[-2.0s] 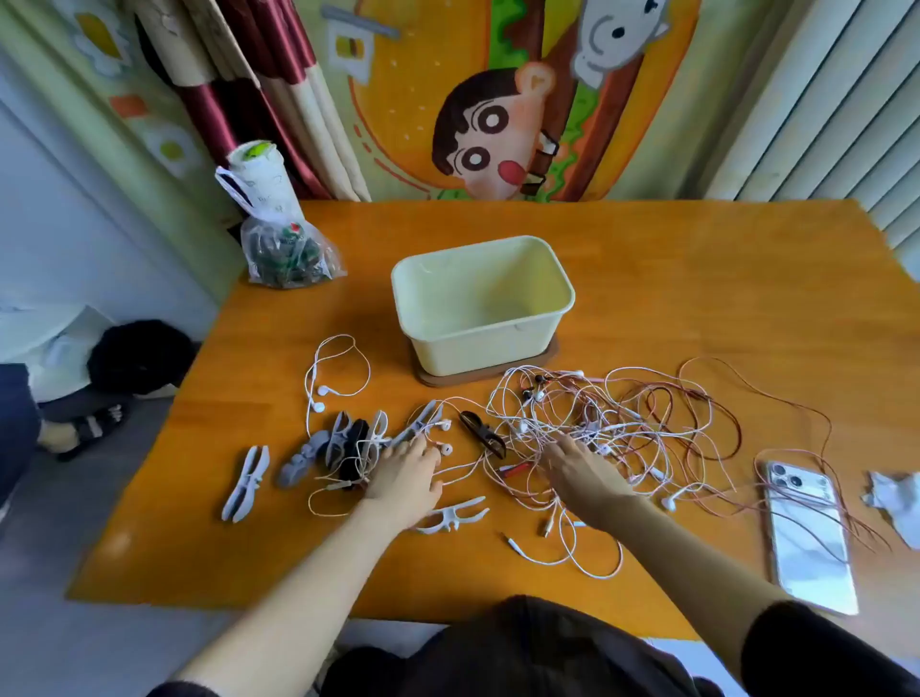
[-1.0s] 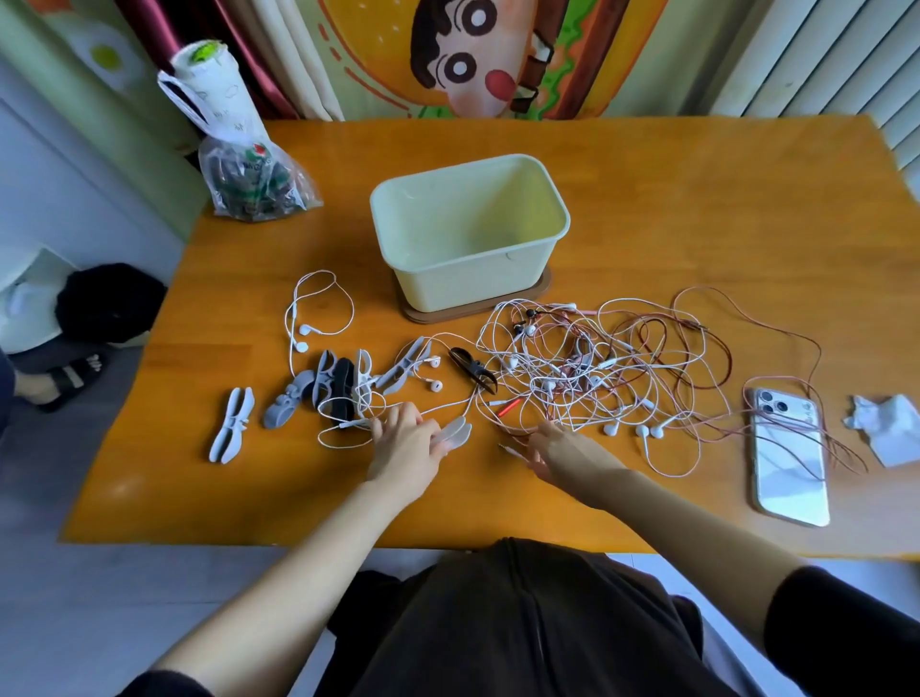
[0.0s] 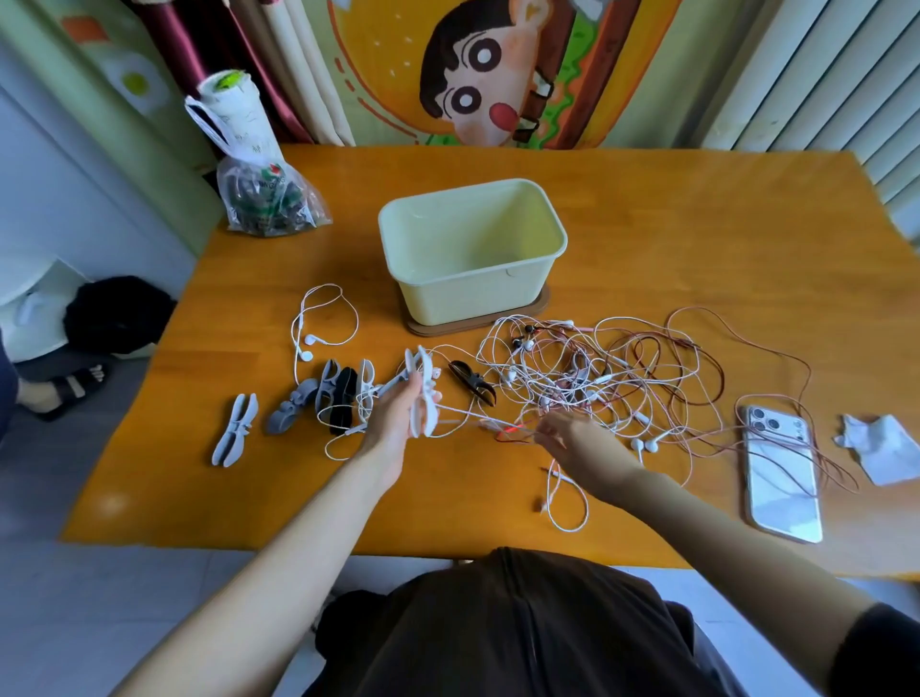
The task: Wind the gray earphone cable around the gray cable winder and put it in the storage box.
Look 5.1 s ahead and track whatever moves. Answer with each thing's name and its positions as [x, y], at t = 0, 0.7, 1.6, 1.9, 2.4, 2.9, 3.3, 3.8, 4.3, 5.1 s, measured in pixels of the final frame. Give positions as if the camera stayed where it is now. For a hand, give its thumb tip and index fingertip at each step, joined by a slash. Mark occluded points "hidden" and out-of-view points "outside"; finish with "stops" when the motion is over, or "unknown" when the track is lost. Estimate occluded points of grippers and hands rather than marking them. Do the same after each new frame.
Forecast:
white cable winder: [421, 391] [467, 455] stops
white wired earphones: [474, 415] [512, 378] [495, 350] [537, 363] [538, 365] [505, 390] [536, 372] [533, 380] [546, 387] [550, 405]
left hand: [417, 372]/[432, 373] [530, 395]/[541, 393] [500, 325]/[520, 335] [525, 329]/[547, 335] [476, 401]/[496, 416] [510, 351]/[530, 349] [503, 403]/[516, 415] [509, 375]/[514, 404] [491, 386]/[509, 412] [494, 407]/[507, 400]
right hand: [535, 431]/[535, 431] [528, 326]/[528, 339] [499, 396]/[493, 388] [507, 377]/[506, 394] [592, 269]/[581, 289] [481, 411]/[475, 419] [553, 313]/[539, 342] [524, 361]/[511, 395] [573, 337]/[579, 341] [582, 364]/[568, 382]

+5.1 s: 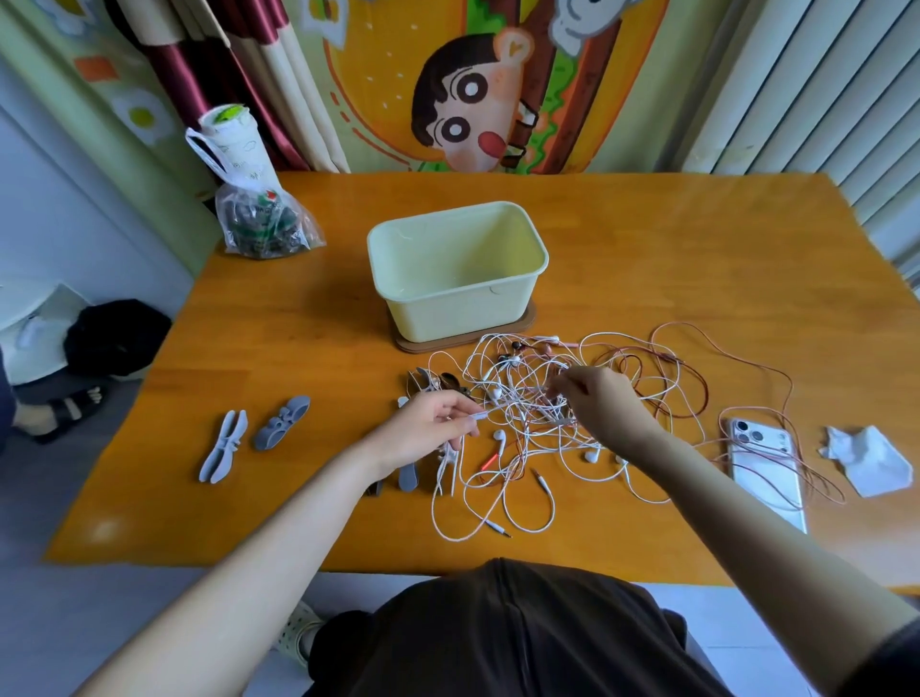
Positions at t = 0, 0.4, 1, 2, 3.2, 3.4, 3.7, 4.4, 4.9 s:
white wired earphones: [506, 407] [487, 406] [492, 419] [463, 419] [489, 398] [464, 405] [445, 409] [445, 396] [461, 410]
left hand: [475, 419]/[488, 412] [489, 389]/[499, 404] [475, 440]/[482, 447] [443, 405]/[445, 403] [498, 398]/[513, 390] [444, 387]/[455, 402] [394, 389]/[396, 368] [389, 391]/[406, 404] [449, 380]/[456, 379]
right hand: [561, 376]/[548, 394] [494, 398]/[485, 405] [541, 376]/[530, 397] [515, 417]/[510, 438] [494, 393]/[499, 414] [518, 398]/[525, 421] [591, 381]/[595, 399] [580, 376]/[596, 391] [579, 361]/[578, 328]

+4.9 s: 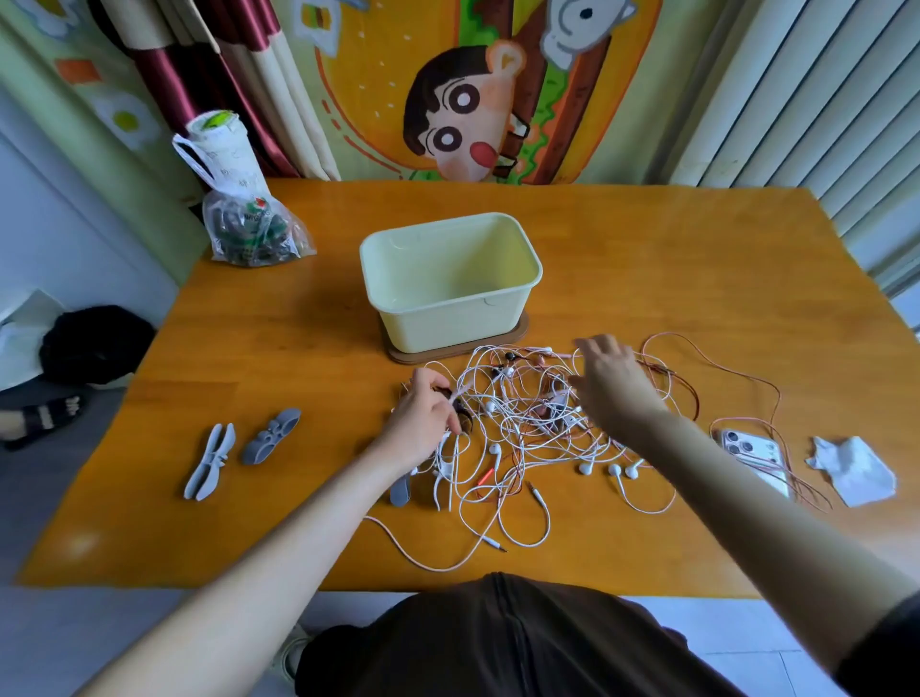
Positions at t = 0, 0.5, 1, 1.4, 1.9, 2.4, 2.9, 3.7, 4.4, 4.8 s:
white wired earphones: [457, 424] [478, 427] [492, 449] [468, 442] [469, 453] [475, 426] [457, 407] [461, 401] [465, 401] [469, 394]
gray cable winder: [400, 487] [400, 487] [398, 479] [397, 474] [396, 469] [407, 454] [458, 418] [466, 407] [468, 410] [474, 402]
left hand: [445, 394]/[452, 393] [458, 423]/[467, 438] [481, 442]/[491, 445] [466, 445]/[463, 433] [404, 473]/[389, 462] [401, 445]/[397, 451] [469, 430]/[469, 416] [461, 402]/[470, 403] [463, 412]/[468, 408] [471, 410]/[468, 404]
right hand: [575, 374]/[574, 341] [541, 393]/[530, 409] [526, 439]/[504, 406] [480, 440]/[486, 448] [488, 446]/[496, 459] [494, 424]/[497, 433] [468, 410]/[470, 424] [468, 411]/[477, 422] [475, 409]/[481, 419] [477, 403]/[482, 404]

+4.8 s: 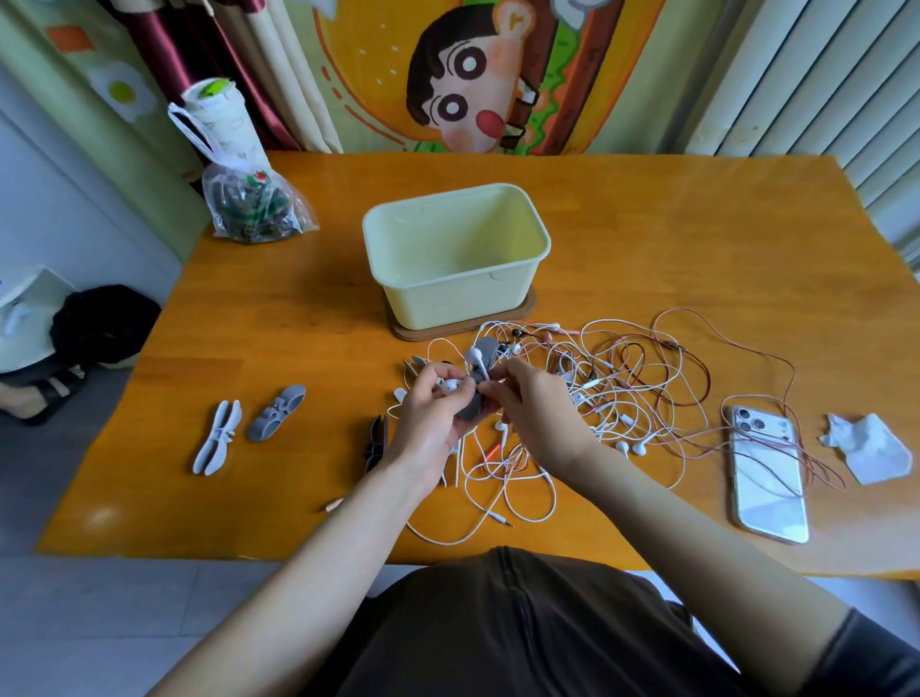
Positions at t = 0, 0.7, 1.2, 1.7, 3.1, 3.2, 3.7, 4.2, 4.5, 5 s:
white wired earphones: [474, 369] [484, 375] [478, 373] [487, 377] [483, 408] [483, 409] [474, 413] [485, 402] [489, 398] [487, 389]
gray cable winder: [479, 377] [487, 384] [482, 383] [486, 385] [489, 408] [487, 411] [483, 405] [475, 399] [483, 402] [483, 395]
left hand: [477, 386]/[473, 379] [474, 391]/[486, 392] [465, 386]/[477, 387] [483, 390]/[495, 370] [488, 393]/[501, 379] [483, 395]/[499, 381] [474, 395]/[495, 375] [479, 379]/[482, 379] [486, 386]/[496, 383] [479, 390]/[484, 361]
right hand: [483, 378]/[487, 380] [494, 383]/[496, 398] [491, 384]/[493, 396] [501, 382]/[499, 393] [503, 390]/[501, 385] [503, 393]/[501, 390] [502, 393]/[494, 392] [498, 399]/[490, 392] [501, 398]/[496, 398] [504, 390]/[499, 391]

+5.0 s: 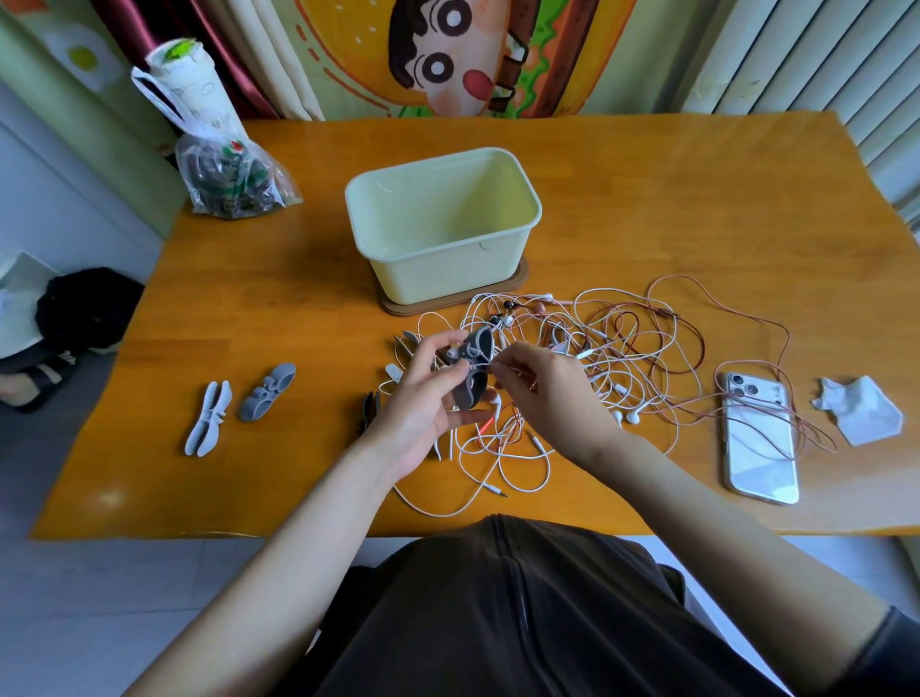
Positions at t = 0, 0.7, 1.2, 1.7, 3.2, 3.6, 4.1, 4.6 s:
white wired earphones: [477, 362] [477, 375] [473, 378] [491, 374] [512, 377] [489, 392] [484, 391] [514, 376]
gray cable winder: [473, 368] [472, 385] [472, 388] [486, 391] [497, 387] [472, 355] [472, 383] [507, 397]
left hand: [469, 363]/[473, 333] [480, 383]/[471, 362] [477, 383]/[469, 366] [486, 383]/[479, 363] [485, 372]/[506, 355] [456, 345]/[475, 337] [468, 377]/[470, 365] [506, 390]/[519, 372]
right hand: [494, 362]/[489, 363] [493, 376]/[483, 376] [487, 383]/[476, 381] [510, 363]/[505, 358] [512, 366]/[524, 388] [500, 378]/[493, 395] [499, 385]/[499, 388] [515, 344]/[519, 352]

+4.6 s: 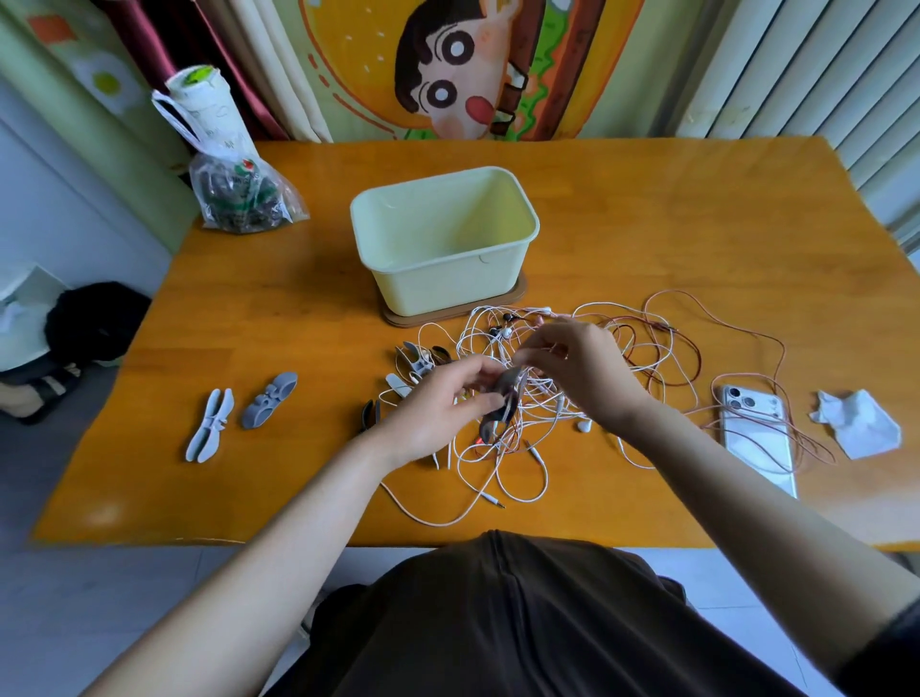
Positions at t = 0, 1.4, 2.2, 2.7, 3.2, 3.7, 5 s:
white wired earphones: [510, 382] [456, 390] [457, 366] [476, 349] [485, 369] [513, 368] [501, 393]
gray cable winder: [503, 402] [451, 397] [452, 382] [469, 332] [479, 360] [500, 379] [503, 402]
left hand: [502, 396]/[515, 378] [446, 392]/[453, 369] [444, 378]/[460, 347] [454, 327]/[467, 315] [471, 354]/[476, 329] [495, 371]/[509, 346] [501, 379]/[523, 383]
right hand: [511, 350]/[515, 359] [461, 370]/[469, 374] [467, 346]/[476, 353] [501, 370]/[487, 364] [493, 373]/[486, 377] [536, 321]/[527, 326] [521, 351]/[526, 347]

